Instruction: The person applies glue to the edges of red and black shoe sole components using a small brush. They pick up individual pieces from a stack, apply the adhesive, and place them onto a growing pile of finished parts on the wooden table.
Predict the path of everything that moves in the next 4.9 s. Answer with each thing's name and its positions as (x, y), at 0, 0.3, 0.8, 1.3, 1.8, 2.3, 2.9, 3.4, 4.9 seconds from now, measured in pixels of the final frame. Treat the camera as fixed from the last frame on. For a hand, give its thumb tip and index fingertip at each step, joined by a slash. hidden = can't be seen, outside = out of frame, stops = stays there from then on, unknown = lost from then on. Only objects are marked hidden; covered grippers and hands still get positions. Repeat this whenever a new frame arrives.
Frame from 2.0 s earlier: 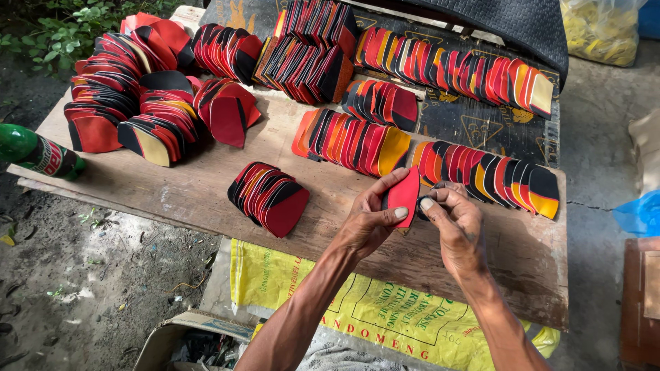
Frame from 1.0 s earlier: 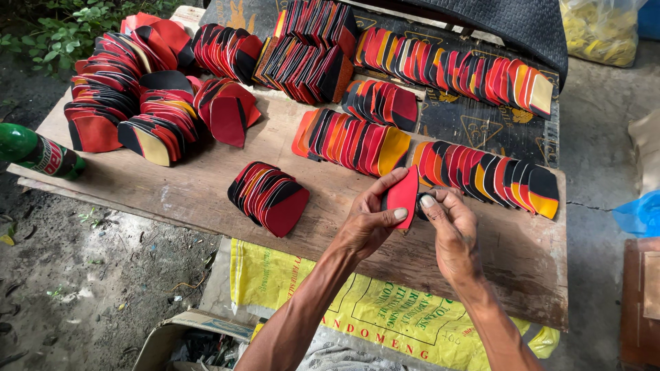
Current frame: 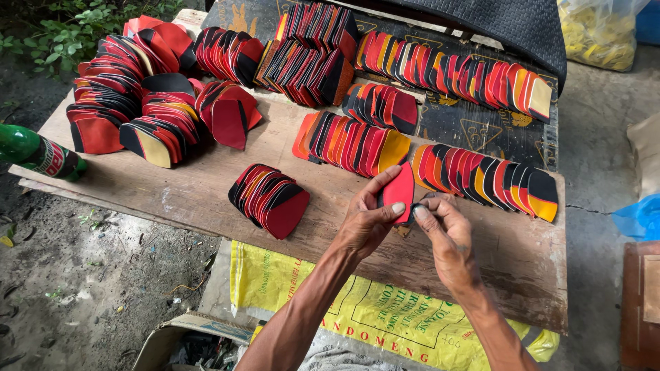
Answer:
red and black sole piece: (398, 193) (394, 190) (399, 212) (393, 231) (388, 225) (393, 218) (426, 105) (423, 114) (407, 114)
small dark glue applicator: (416, 208) (409, 216) (421, 203) (425, 196) (424, 199) (428, 197) (426, 217) (427, 216) (407, 216)
left hand: (400, 206)/(399, 170) (396, 201)/(394, 167) (397, 231)/(405, 186) (388, 247)/(406, 206) (382, 242)/(399, 200) (387, 234)/(402, 194) (418, 110)/(425, 91) (413, 117)/(421, 102) (281, 214)/(293, 189)
right hand: (419, 214)/(415, 212) (411, 223)/(411, 224) (425, 206)/(422, 205) (431, 201)/(428, 199) (431, 204)/(427, 200) (434, 200)/(429, 197) (425, 223)/(430, 217) (426, 222)/(429, 217) (411, 219)/(405, 213)

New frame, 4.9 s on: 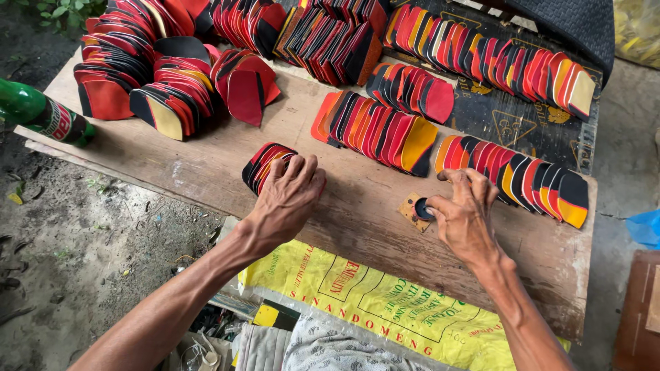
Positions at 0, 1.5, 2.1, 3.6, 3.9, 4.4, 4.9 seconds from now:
red and black sole piece: hidden (422, 213) (423, 222) (426, 195) stops
small dark glue applicator: (429, 210) (447, 204) (456, 201) (444, 209) (444, 207) (441, 215) (439, 214)
left hand: (300, 199)/(314, 174) (422, 222)/(428, 188) (421, 230)/(433, 197) (427, 213)/(428, 168) (426, 211)/(429, 169) stops
right hand: (433, 213)/(427, 207) (451, 211)/(450, 207) (462, 206)/(461, 203) (447, 217)/(446, 213) (447, 212)/(445, 209) (443, 223)/(445, 218) (441, 220)/(442, 215)

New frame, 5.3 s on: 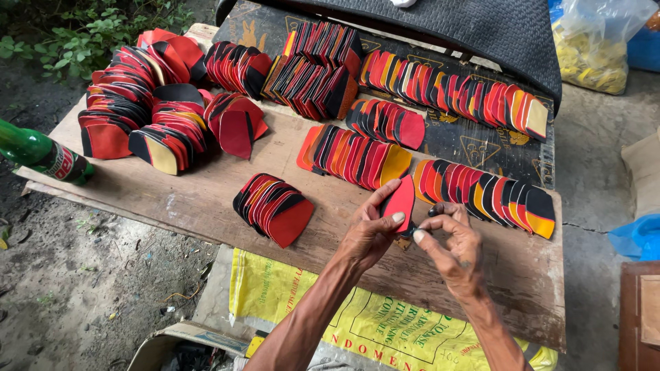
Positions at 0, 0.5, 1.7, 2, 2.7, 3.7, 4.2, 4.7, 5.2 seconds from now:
red and black sole piece: (399, 204) (399, 204) (393, 177) (436, 118) (416, 130) stops
orange-red and black sole piece: (292, 221) (292, 221) (292, 221) (292, 221) (292, 221) (310, 221) (317, 209) (400, 224) (405, 233)
small dark glue applicator: (415, 232) (410, 233) (424, 220) (424, 224) (426, 222) (412, 226) (419, 232) (426, 226) (435, 214)
left hand: (400, 216)/(398, 183) (399, 217)/(399, 183) (380, 186)/(390, 158) (427, 121)/(429, 105) (414, 124)/(417, 102) (298, 225)/(315, 206) (314, 201)/(314, 191) (398, 232)/(404, 203) (405, 242)/(415, 212)
right hand: (417, 239)/(419, 235) (410, 240)/(413, 236) (425, 225)/(429, 223) (426, 229)/(431, 225) (431, 227)/(431, 218) (416, 229)/(411, 223) (421, 236)/(421, 228) (433, 234)/(431, 227) (439, 220)/(437, 217)

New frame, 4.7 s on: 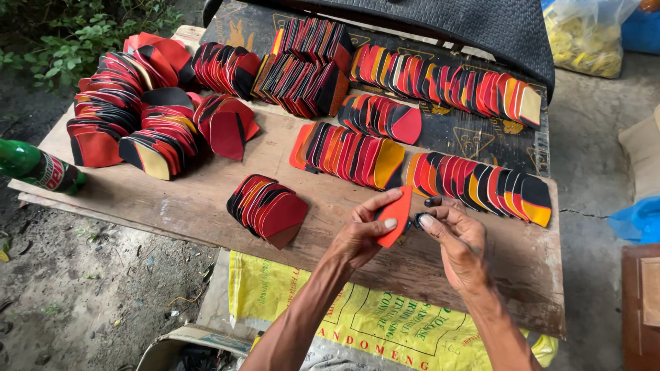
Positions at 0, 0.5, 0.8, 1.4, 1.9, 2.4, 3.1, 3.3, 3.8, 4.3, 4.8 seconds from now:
orange-red and black sole piece: (395, 216) (401, 225) (398, 225) (400, 229) (400, 216) (402, 211) (400, 200) (399, 201) (397, 197) (399, 197) (406, 208)
small dark glue applicator: (420, 217) (429, 205) (427, 203) (429, 207) (417, 222) (419, 218) (412, 227) (407, 226) (409, 221) (403, 230) (429, 202)
left hand: (392, 224)/(398, 195) (399, 234)/(409, 204) (397, 235)/(407, 205) (396, 239)/(408, 209) (399, 231)/(407, 191) (401, 227)/(406, 186) (400, 213)/(400, 179) (400, 213)/(400, 178) (398, 210)/(399, 177) (398, 212)/(402, 175) (402, 227)/(410, 184)
right hand: (427, 224)/(425, 218) (433, 210)/(431, 207) (434, 208)/(431, 206) (436, 211)/(434, 208) (421, 228)/(419, 224) (422, 224)/(423, 221) (415, 233)/(416, 230) (410, 234)/(412, 229) (411, 226)/(414, 222) (404, 238)/(408, 230) (434, 206)/(428, 204)

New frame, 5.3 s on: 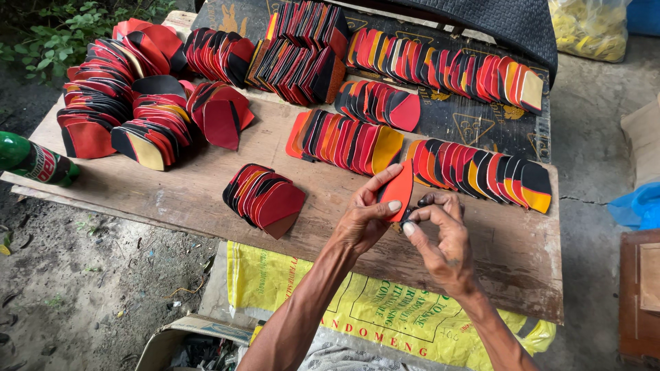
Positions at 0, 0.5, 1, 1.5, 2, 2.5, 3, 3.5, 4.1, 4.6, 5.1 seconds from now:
orange-red and black sole piece: (396, 192) (404, 215) (405, 217) (402, 203) (397, 190) (413, 111) (421, 116) (415, 115) stops
red and brown sole piece: (282, 209) (282, 209) (282, 209) (282, 209) (282, 209) (282, 209) (282, 209) (282, 209) (282, 209) (282, 209) (298, 208)
small dark glue applicator: (405, 224) (433, 197) (438, 189) (424, 204) (408, 218) (418, 222) (425, 222) (447, 204) (430, 213) stops
left hand: (396, 207)/(399, 168) (396, 236)/(412, 193) (396, 240)/(413, 197) (396, 224)/(407, 180) (398, 206)/(398, 168) (406, 120)/(405, 88) (415, 114)/(424, 96) (411, 106)/(415, 78) (303, 177)/(304, 155) (284, 229)/(290, 183) (288, 224)/(303, 192)
right hand: (408, 232)/(412, 227) (438, 199)/(436, 197) (444, 193)/(441, 188) (429, 209)/(426, 204) (411, 223)/(413, 222) (418, 227)/(421, 221) (425, 228)/(429, 223) (451, 209)/(455, 201) (431, 216)/(436, 211) (429, 220)/(430, 214) (429, 220)/(430, 214)

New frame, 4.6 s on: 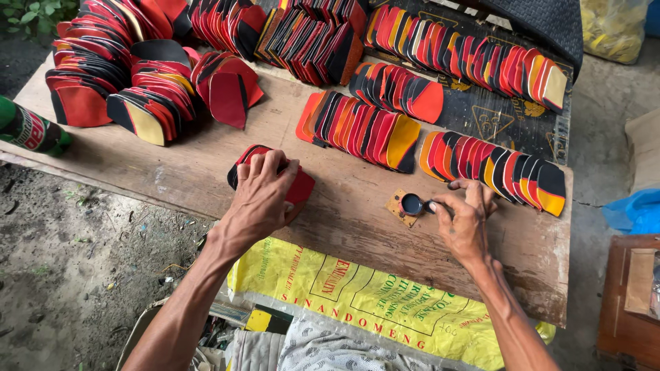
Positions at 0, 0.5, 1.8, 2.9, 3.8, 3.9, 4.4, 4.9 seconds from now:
red and brown sole piece: (297, 192) (304, 190) (396, 199) (402, 205) (409, 192) (409, 193) (409, 189) (409, 183)
left hand: (287, 210)/(295, 163) (291, 205)/(309, 173) (394, 209)/(398, 178) (398, 217)/(406, 183) (408, 212)/(411, 170) (409, 214)/(412, 170) (409, 205)/(411, 166) (408, 197)/(409, 161)

